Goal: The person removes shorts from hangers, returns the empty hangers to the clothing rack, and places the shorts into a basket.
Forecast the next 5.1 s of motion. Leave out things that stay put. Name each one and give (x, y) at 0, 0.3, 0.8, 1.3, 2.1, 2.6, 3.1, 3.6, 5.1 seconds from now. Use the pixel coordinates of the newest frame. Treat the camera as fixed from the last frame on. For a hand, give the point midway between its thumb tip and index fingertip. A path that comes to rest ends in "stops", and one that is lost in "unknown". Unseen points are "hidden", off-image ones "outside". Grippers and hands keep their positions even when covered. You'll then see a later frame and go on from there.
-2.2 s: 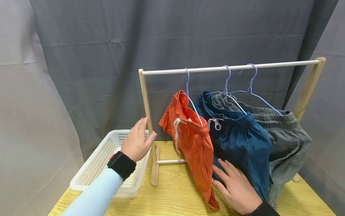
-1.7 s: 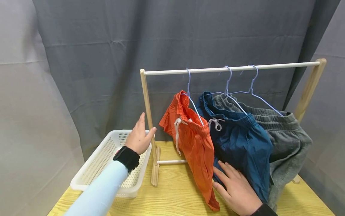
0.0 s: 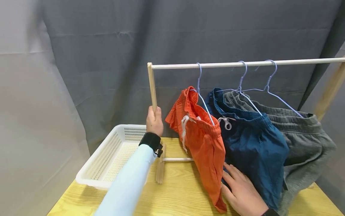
right hand: (219, 172) (217, 170) (220, 157) (228, 144) (218, 132) (215, 124) (221, 119) (225, 121) (238, 119)

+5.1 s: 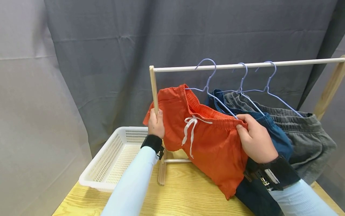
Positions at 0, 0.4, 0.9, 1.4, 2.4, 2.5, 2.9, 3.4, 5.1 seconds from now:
orange drawstring shorts: (205, 137) (205, 143) (208, 150) (212, 158) (220, 173) (220, 174) (221, 175) (223, 177) (214, 184)
light blue wire hanger: (209, 99) (208, 106) (211, 113) (216, 123) (219, 145) (217, 147) (219, 151) (226, 151) (217, 157)
left hand: (166, 110) (166, 110) (166, 110) (166, 111) (167, 112) (167, 112) (167, 111) (167, 111) (181, 143)
right hand: (240, 120) (241, 127) (245, 135) (253, 144) (261, 158) (262, 158) (266, 160) (270, 160) (262, 163)

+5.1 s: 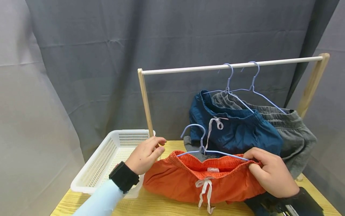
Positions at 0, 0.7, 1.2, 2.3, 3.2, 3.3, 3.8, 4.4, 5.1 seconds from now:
orange drawstring shorts: (205, 183) (207, 184) (207, 188) (209, 184) (206, 175) (206, 173) (205, 181) (204, 186) (196, 192)
light blue wire hanger: (206, 156) (206, 156) (204, 158) (197, 158) (189, 147) (188, 146) (190, 150) (192, 153) (193, 159)
left hand: (171, 144) (185, 158) (190, 161) (185, 159) (179, 150) (180, 147) (179, 154) (180, 156) (182, 160)
right hand: (249, 160) (249, 161) (246, 163) (249, 161) (252, 153) (253, 151) (248, 155) (245, 161) (247, 161)

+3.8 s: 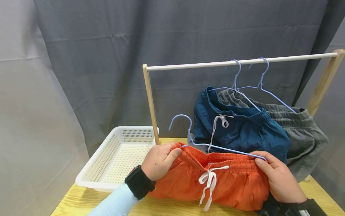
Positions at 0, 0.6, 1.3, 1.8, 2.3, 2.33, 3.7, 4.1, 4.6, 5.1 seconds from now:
orange drawstring shorts: (209, 180) (208, 185) (199, 191) (199, 192) (201, 193) (200, 193) (196, 193) (192, 193) (187, 193) (185, 193)
light blue wire hanger: (194, 148) (196, 152) (197, 157) (199, 160) (201, 165) (201, 165) (207, 161) (210, 160) (215, 160) (218, 158)
left hand: (183, 152) (184, 154) (185, 158) (186, 159) (189, 162) (189, 162) (178, 162) (171, 163) (162, 166) (159, 165)
right hand: (254, 155) (251, 161) (253, 161) (249, 164) (246, 172) (247, 172) (260, 166) (262, 165) (268, 166) (272, 166)

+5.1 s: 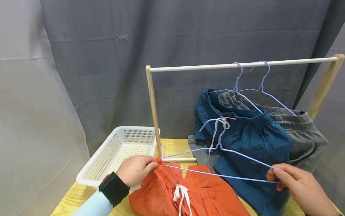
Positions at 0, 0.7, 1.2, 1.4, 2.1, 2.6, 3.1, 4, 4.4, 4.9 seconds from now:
light blue wire hanger: (219, 159) (218, 145) (221, 130) (221, 120) (212, 100) (210, 106) (212, 105) (209, 110) stops
left hand: (160, 165) (165, 162) (165, 159) (164, 159) (159, 160) (158, 161) (153, 164) (111, 160) (108, 161) (108, 161)
right hand: (273, 167) (270, 164) (268, 155) (267, 146) (253, 122) (247, 125) (243, 134) (241, 147) (237, 154) (217, 171)

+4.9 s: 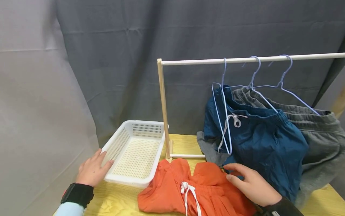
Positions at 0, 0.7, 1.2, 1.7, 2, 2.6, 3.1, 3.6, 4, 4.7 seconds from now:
orange drawstring shorts: (194, 190) (194, 190) (194, 190) (190, 190) (190, 190) (189, 190) (187, 189) (183, 183) (179, 179) (169, 162)
right hand: (227, 170) (203, 182) (192, 193) (191, 197) (192, 197) (193, 191) (195, 185) (191, 169) (186, 160) (177, 140)

